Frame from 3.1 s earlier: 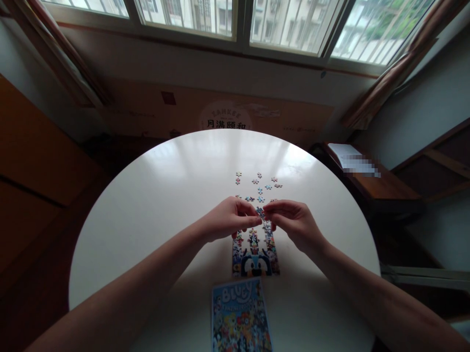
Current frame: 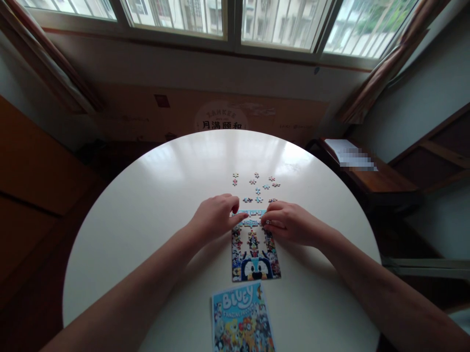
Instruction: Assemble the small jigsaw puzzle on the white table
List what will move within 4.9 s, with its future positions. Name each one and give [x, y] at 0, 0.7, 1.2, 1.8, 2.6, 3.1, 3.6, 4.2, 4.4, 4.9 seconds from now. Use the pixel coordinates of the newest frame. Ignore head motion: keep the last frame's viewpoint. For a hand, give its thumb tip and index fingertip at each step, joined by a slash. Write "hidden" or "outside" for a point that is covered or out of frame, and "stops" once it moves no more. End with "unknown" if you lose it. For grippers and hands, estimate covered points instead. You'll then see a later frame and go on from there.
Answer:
blue and white jigsaw piece: [258, 199] [258, 199] [258, 199] [258, 197] [246, 201] [249, 203] [249, 208] [241, 216] stops
left hand: [247, 215]/[235, 216] [252, 219]/[242, 223] [222, 190]/[210, 200] [234, 198]/[222, 207] [245, 202]/[245, 209] [250, 213]/[249, 217] [249, 210]/[247, 222] [237, 213]/[239, 209] [238, 219]/[241, 215] [236, 221]/[240, 217]
right hand: [267, 225]/[263, 228] [267, 217]/[265, 219] [262, 200]/[259, 198] [257, 201]/[261, 200] [255, 210]/[258, 204] [252, 208]/[258, 198] [251, 208]/[252, 208] [247, 219]/[242, 221] [244, 220]/[240, 224] [250, 221]/[242, 222]

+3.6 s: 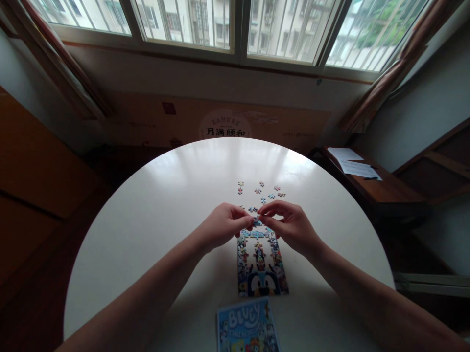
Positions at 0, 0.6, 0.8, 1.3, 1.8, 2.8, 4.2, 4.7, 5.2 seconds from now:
blue and white jigsaw piece: [256, 219] [247, 226] [246, 226] [246, 228] [250, 229] hidden hidden hidden hidden
blue and white jigsaw piece: [264, 200] [264, 200] [264, 200] [264, 200] [264, 200] [268, 205] [253, 227] [252, 228] [256, 228]
left hand: [257, 220]/[255, 233] [243, 223]/[245, 218] [244, 229]/[247, 225] [243, 231]/[246, 227] [246, 231]/[251, 231] [247, 230]/[248, 230] [246, 227]/[248, 222] [246, 229]/[250, 229] [244, 233]/[254, 235]
right hand: [259, 219]/[260, 218] [254, 229]/[248, 231] [251, 231]/[247, 234] [256, 231]/[248, 232] [293, 184]/[287, 185] [268, 208]/[266, 207] [262, 229]/[256, 233] [261, 232]/[257, 235] [271, 218]/[260, 218]

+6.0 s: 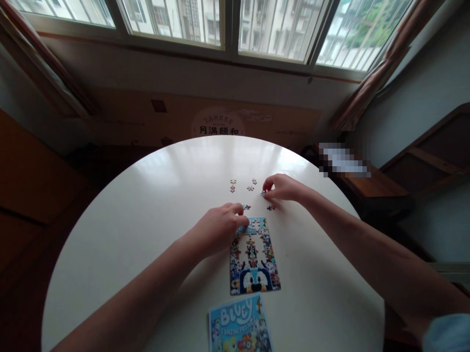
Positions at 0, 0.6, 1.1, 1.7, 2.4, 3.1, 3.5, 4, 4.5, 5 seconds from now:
blue and white jigsaw piece: [264, 194] [260, 218] [254, 220] [255, 218] [252, 223] [255, 225] stops
left hand: [238, 228]/[245, 230] [253, 221]/[254, 223] [254, 221]/[253, 226] [258, 222]/[255, 225] [252, 217]/[252, 221] [244, 217]/[250, 215] [246, 228]/[252, 230] [246, 228]/[252, 230] [246, 226]/[250, 228] [245, 229]/[255, 228]
right hand: [266, 195]/[264, 193] [261, 219]/[255, 216] [267, 212]/[262, 212] [257, 222]/[256, 215] [253, 229]/[253, 229] [262, 225]/[259, 226] [260, 228]/[257, 231] [262, 227]/[258, 230] [265, 224]/[256, 225] [265, 224]/[259, 227]

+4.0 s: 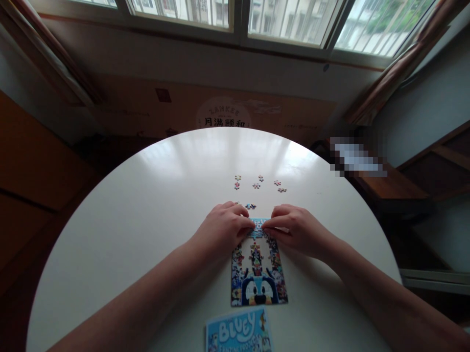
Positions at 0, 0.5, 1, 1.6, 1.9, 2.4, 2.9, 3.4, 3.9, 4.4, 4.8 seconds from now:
left hand: [250, 230]/[256, 231] [250, 228]/[254, 230] [248, 230]/[259, 230] [234, 220]/[227, 221] [237, 240]/[220, 233] [237, 237]/[219, 232] [223, 190]/[208, 205] [213, 187]/[213, 195] [208, 185]/[206, 198] [208, 187]/[207, 200] [210, 188]/[210, 200]
right hand: [268, 229]/[262, 232] [271, 227]/[261, 227] [271, 227]/[264, 230] [275, 233]/[268, 231] [281, 254]/[269, 243] [279, 249]/[271, 242] [292, 209]/[299, 222] [303, 194]/[303, 215] [292, 179]/[286, 179] [264, 173]/[254, 172] [244, 186]/[237, 191]

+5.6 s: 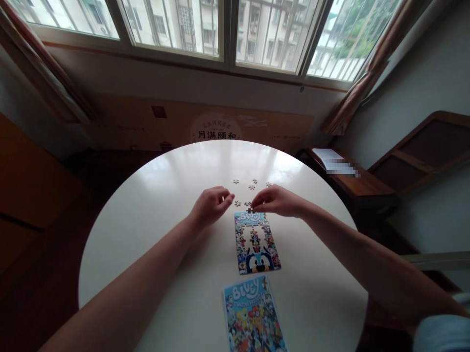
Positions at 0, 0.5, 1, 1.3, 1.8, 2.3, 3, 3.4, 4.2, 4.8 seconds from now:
red and orange jigsaw piece: [250, 209] [253, 220] [254, 224] [254, 228] [253, 229] [253, 227] [253, 228] [253, 228] hidden hidden
left hand: [233, 197]/[230, 207] [251, 224]/[252, 227] [249, 223]/[250, 227] [247, 226]/[248, 230] [246, 227]/[246, 232] [246, 225]/[254, 233] [229, 206]/[242, 217] [213, 199]/[223, 203] [214, 201]/[222, 200] [206, 194]/[213, 193]
right hand: [252, 211]/[249, 210] [256, 222]/[254, 219] [257, 223]/[255, 223] [260, 229]/[255, 230] [261, 230]/[256, 231] [262, 230]/[255, 233] [261, 228]/[255, 232] [276, 193]/[273, 193] [306, 179]/[300, 197] [296, 161]/[292, 179]

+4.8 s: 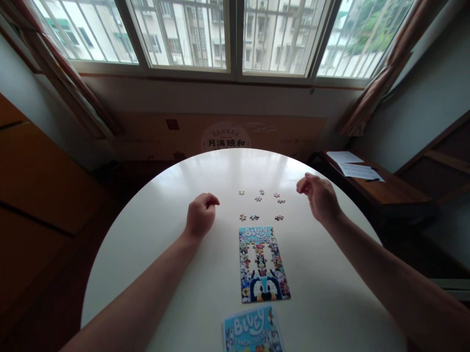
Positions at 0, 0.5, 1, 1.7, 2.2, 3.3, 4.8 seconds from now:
yellow-green jigsaw piece: [242, 193] [242, 193] [245, 196] [255, 232] [257, 235] [259, 237] [249, 245]
left hand: [210, 208]/[218, 206] [212, 207]/[221, 206] [217, 207]/[226, 207] [255, 227]/[255, 229] [257, 232]/[257, 232] [257, 235]/[256, 235] [243, 243]/[248, 243]
right hand: [306, 173]/[302, 192] [249, 193]/[244, 189] [248, 196]/[244, 194] [256, 237]/[264, 227] [257, 241]/[268, 230] [265, 240]/[263, 239] [258, 249]/[255, 251]

